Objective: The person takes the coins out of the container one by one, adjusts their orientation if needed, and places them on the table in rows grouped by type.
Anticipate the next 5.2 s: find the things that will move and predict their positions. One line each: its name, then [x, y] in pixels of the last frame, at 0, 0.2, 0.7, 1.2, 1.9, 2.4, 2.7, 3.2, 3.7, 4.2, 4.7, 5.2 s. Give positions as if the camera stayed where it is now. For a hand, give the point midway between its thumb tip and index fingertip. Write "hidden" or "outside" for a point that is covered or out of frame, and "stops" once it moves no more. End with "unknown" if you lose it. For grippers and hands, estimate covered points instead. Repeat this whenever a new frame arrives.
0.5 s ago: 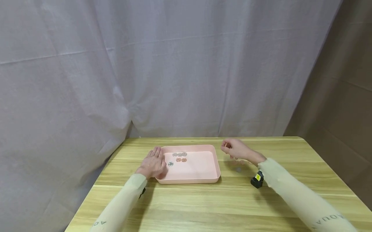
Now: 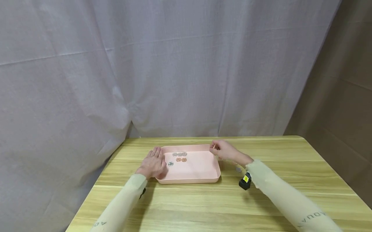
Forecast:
copper coin: [184, 160] [184, 160] [184, 160] [184, 160] [184, 160] [185, 160] [185, 161] [186, 161] [188, 161] [192, 158] [199, 153] [208, 152]
right hand: [216, 150] [211, 152] [200, 157] [195, 160] [189, 157] [190, 161] [191, 162] [192, 163] [193, 164] [198, 160] [205, 155] [213, 152]

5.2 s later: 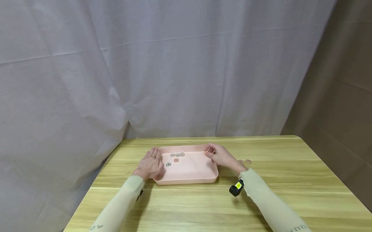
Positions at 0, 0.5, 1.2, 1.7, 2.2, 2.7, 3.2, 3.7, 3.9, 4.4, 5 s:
copper coin: [206, 153] [218, 154] [232, 153] [243, 155] [251, 159] [254, 161] [256, 162] stops
right hand: [211, 153] [225, 153] [239, 152] [249, 154] [256, 158] [260, 160] [262, 161] [262, 161] [263, 160] [259, 154] [247, 147]

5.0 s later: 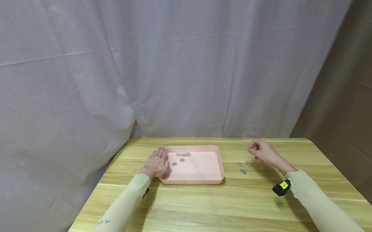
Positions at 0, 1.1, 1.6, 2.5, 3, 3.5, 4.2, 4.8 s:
right hand: [254, 149] [223, 148] [209, 152] [190, 158] [187, 161] [188, 162] [191, 162] [192, 161]

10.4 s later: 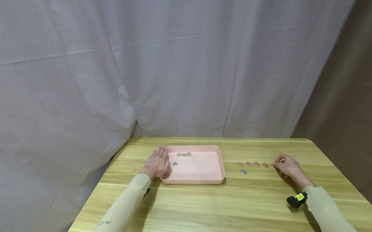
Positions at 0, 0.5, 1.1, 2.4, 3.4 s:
right hand: [279, 164] [274, 159] [262, 153] [224, 152] [197, 155]

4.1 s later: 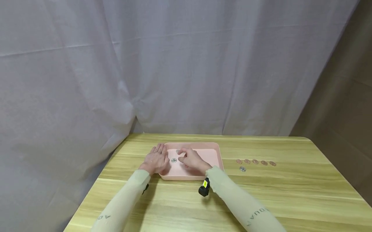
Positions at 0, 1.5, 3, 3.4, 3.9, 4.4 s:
silver coin: [174, 160] [175, 161] [188, 158] [199, 156] [214, 154] [227, 155]

